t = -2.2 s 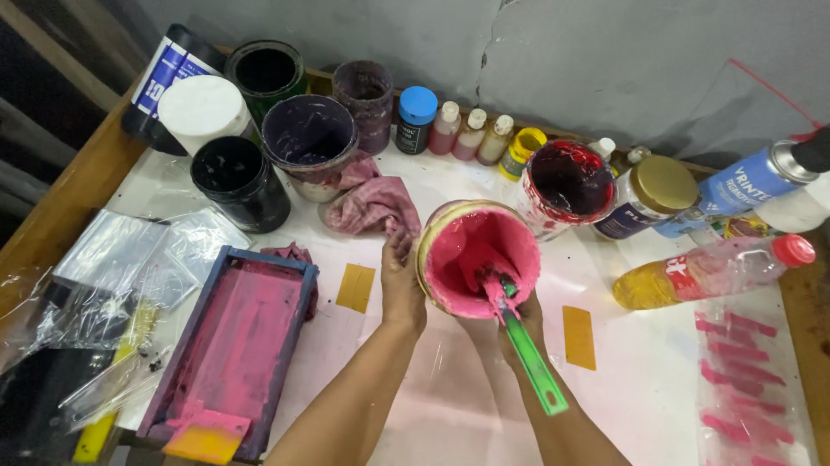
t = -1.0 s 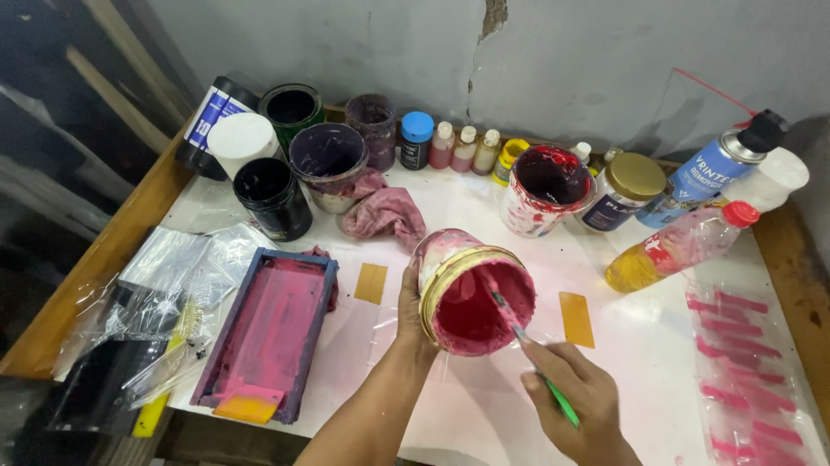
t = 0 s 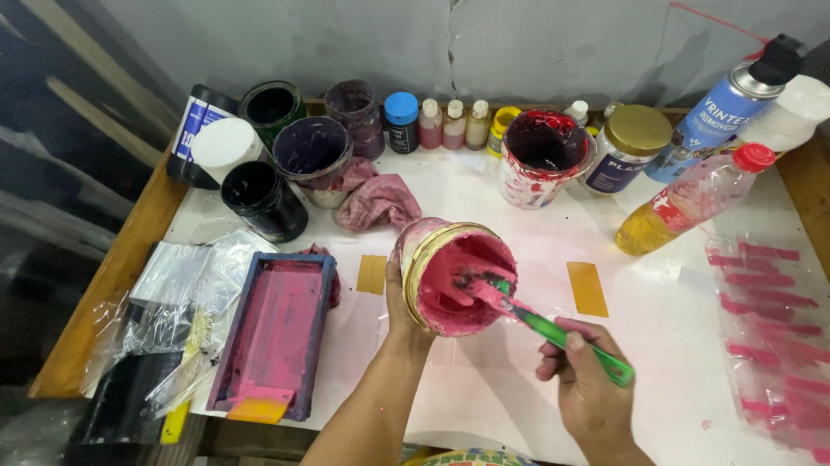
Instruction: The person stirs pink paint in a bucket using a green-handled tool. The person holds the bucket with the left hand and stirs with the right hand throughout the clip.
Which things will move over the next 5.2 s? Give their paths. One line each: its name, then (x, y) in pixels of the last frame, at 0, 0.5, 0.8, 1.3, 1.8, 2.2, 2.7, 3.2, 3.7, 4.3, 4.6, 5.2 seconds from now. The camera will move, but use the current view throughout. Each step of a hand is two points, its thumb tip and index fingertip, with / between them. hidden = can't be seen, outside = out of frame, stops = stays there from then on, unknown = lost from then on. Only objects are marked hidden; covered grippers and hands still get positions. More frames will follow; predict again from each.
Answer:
green-handled stirring spatula: (538, 324) (531, 339) (534, 337) (526, 335) (526, 326) (516, 350) (533, 351) (516, 361) (503, 337) (505, 345) (511, 346) (520, 344)
right hand: (571, 338)/(558, 326) (557, 366)/(549, 347) (560, 368)/(554, 349) (542, 357)/(534, 339) (534, 344)/(526, 327) (516, 355)/(510, 337) (543, 368)/(531, 350) (528, 388)/(516, 366) (512, 350)/(504, 331) (515, 358)/(508, 341) (516, 352)/(507, 337) (521, 351)/(513, 333)

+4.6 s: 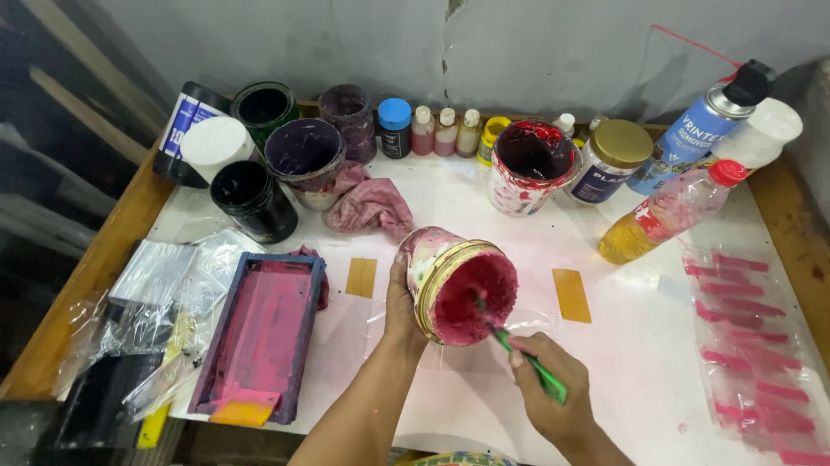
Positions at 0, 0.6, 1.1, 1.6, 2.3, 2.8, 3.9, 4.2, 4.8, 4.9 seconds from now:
green-handled stirring spatula: (512, 347) (521, 346) (525, 335) (512, 348) (521, 338) (519, 349) (505, 347) (487, 356) (501, 352) (495, 342)
right hand: (516, 353)/(509, 338) (522, 352)/(514, 334) (526, 351)/(519, 332) (522, 359)/(511, 342) (532, 354)/(522, 336) (528, 357)/(519, 343) (509, 374)/(498, 351) (496, 379)/(478, 366) (507, 377)/(489, 364) (507, 365)/(483, 356)

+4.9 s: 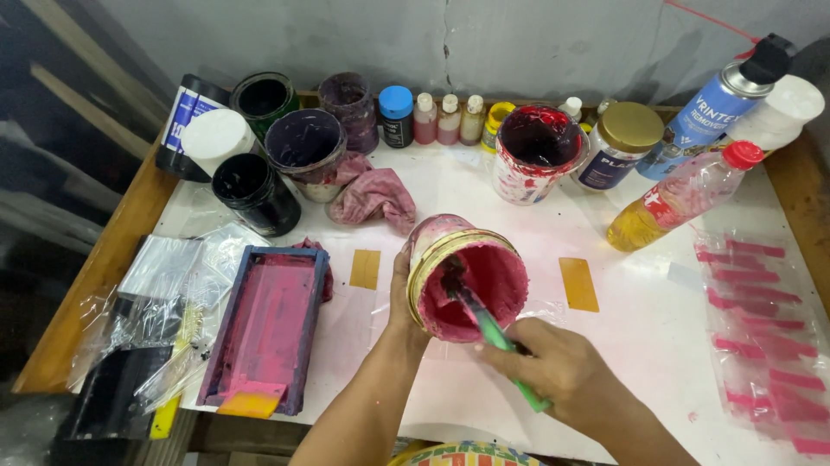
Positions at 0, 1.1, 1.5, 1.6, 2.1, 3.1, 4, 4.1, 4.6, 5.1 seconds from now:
green-handled stirring spatula: (495, 337) (528, 320) (525, 328) (519, 327) (529, 324) (523, 332) (532, 326) (537, 327) (526, 334) (504, 331)
right hand: (508, 359)/(483, 351) (536, 337)/(527, 325) (528, 335)/(522, 324) (531, 335)/(522, 325) (537, 331)/(526, 321) (535, 338)/(524, 329) (547, 337)/(535, 328) (549, 349)/(540, 338) (533, 355)/(528, 341) (515, 347)/(508, 333)

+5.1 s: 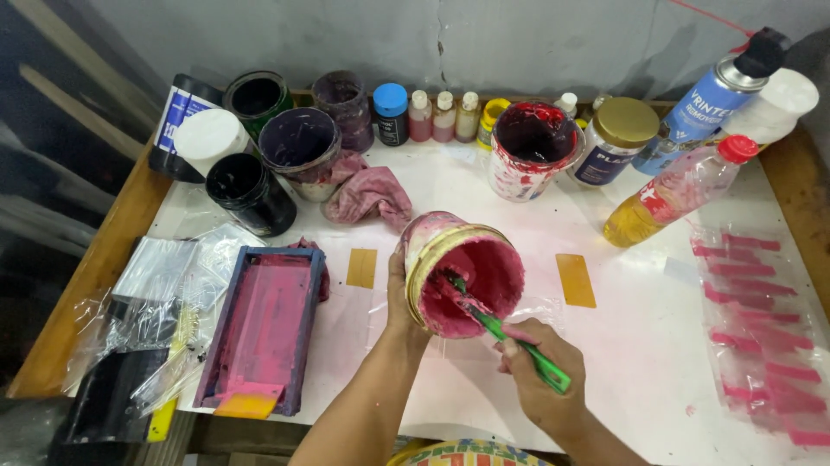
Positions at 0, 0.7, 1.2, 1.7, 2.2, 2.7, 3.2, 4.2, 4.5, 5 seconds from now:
green-handled stirring spatula: (501, 330) (510, 323) (494, 338) (491, 340) (530, 317) (519, 327) (530, 326) (520, 333) (522, 335) (532, 326)
right hand: (511, 346)/(504, 332) (512, 352)/(502, 330) (499, 358)/(487, 345) (501, 363)/(486, 347) (533, 335)/(530, 319) (531, 336)/(518, 324) (534, 337)/(526, 323) (533, 339)/(521, 329) (535, 339)/(524, 331) (535, 337)/(527, 325)

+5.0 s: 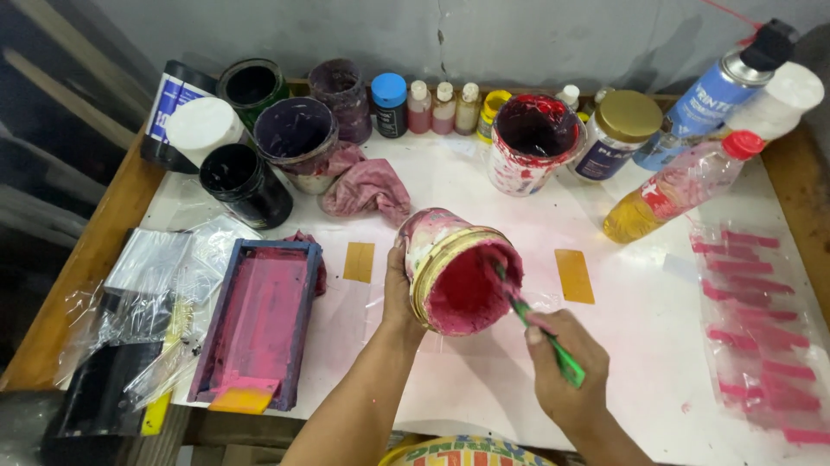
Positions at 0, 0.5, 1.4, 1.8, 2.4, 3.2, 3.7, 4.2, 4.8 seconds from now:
green-handled stirring spatula: (532, 321) (531, 320) (530, 318) (528, 326) (510, 336) (524, 323) (526, 330) (530, 330) (521, 330)
right hand: (535, 332)/(526, 320) (544, 329)/(532, 319) (543, 328)/(531, 317) (535, 333)/(525, 321) (517, 353)/(510, 337) (537, 338)/(526, 327) (534, 337)/(524, 325) (540, 348)/(532, 332) (520, 349)/(515, 333)

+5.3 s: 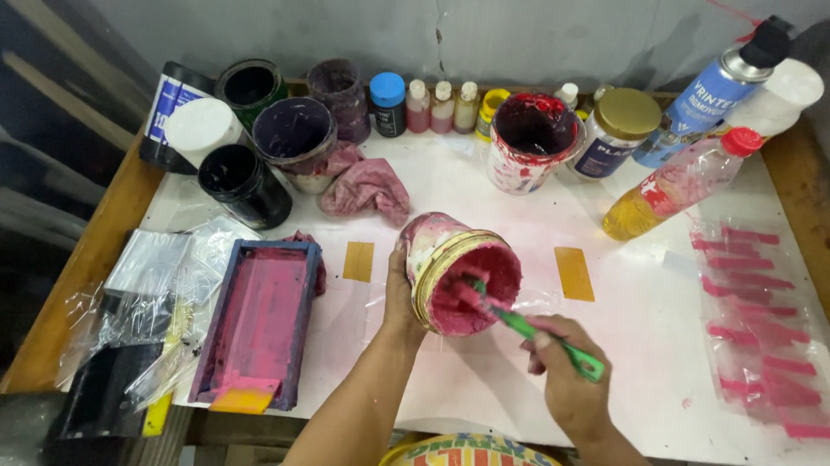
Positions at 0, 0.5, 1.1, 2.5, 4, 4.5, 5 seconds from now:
green-handled stirring spatula: (527, 328) (525, 333) (529, 331) (484, 339) (516, 337) (530, 316) (528, 322)
right hand: (538, 343)/(524, 328) (532, 341)/(521, 329) (530, 343)/(525, 328) (495, 362)/(471, 351) (528, 341)/(518, 333) (537, 332)/(526, 317) (541, 334)/(528, 319)

